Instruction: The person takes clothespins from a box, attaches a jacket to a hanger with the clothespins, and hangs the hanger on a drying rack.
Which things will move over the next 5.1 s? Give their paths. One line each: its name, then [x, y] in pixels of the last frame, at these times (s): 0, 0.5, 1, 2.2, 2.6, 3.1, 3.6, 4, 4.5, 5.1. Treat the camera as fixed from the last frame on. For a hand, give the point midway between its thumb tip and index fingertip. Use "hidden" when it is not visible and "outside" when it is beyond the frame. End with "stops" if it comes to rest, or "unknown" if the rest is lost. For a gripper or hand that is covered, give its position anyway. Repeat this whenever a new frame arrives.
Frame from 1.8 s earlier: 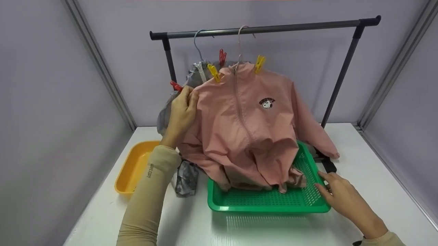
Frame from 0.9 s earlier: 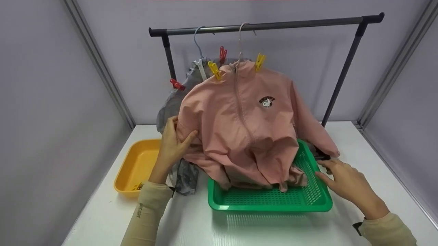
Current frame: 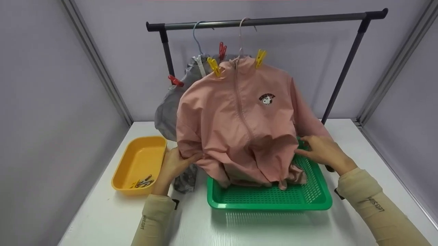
left hand: [195, 153] [187, 155] [188, 154] [190, 155] [192, 156] [197, 155] [197, 163] [197, 153] [187, 126] [185, 132]
right hand: [296, 148] [293, 153] [294, 146] [288, 102] [279, 122] [284, 129] [299, 143] [301, 149] stops

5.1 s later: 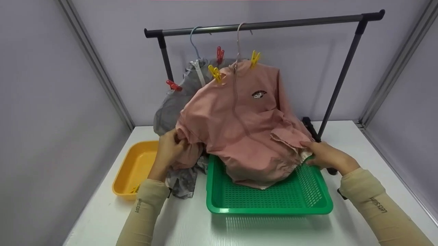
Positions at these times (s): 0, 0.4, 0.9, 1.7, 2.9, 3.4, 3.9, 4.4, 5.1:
pink zip-up jacket: [241, 124] [241, 123] [241, 124] [241, 124] [241, 124] [242, 124] [240, 121] [239, 112] [241, 112]
left hand: [184, 137] [192, 155] [196, 163] [191, 158] [242, 173] [241, 177] [237, 144] [231, 116] [234, 140]
right hand: [302, 153] [302, 153] [302, 153] [302, 153] [301, 148] [302, 149] [305, 133] [298, 112] [288, 135]

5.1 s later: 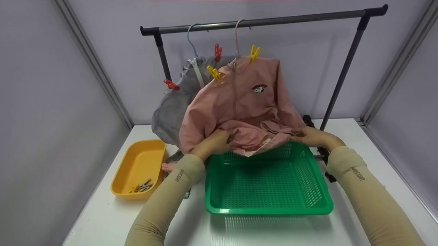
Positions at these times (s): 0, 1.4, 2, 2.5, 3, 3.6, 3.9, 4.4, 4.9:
left hand: [234, 139] [237, 150] [237, 139] [237, 145] [236, 148] [237, 141] [234, 142] [232, 145] [224, 153]
right hand: [289, 134] [264, 143] [260, 132] [257, 139] [259, 137] [263, 141] [266, 140] [269, 140] [277, 144]

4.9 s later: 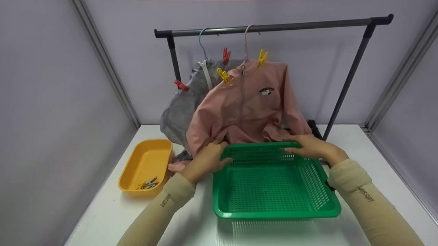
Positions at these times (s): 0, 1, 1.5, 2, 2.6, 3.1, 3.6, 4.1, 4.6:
green plastic basket: [274, 180] [274, 180] [274, 180] [272, 181] [274, 180] [277, 180] [284, 181] [287, 182] [292, 182]
left hand: [230, 153] [212, 189] [216, 190] [215, 190] [217, 184] [221, 185] [227, 184] [232, 181] [236, 182]
right hand: [282, 146] [305, 171] [316, 181] [316, 183] [317, 181] [323, 181] [330, 183] [335, 184] [340, 184]

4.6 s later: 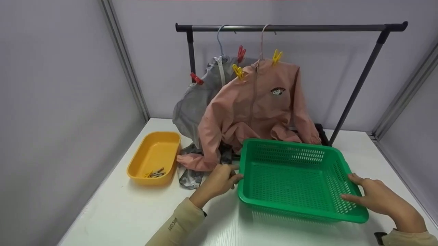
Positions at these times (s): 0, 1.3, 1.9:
green plastic basket: [298, 180] [311, 183] [314, 183]
left hand: [243, 176] [253, 177] [256, 177]
right hand: [346, 185] [359, 189] [362, 189]

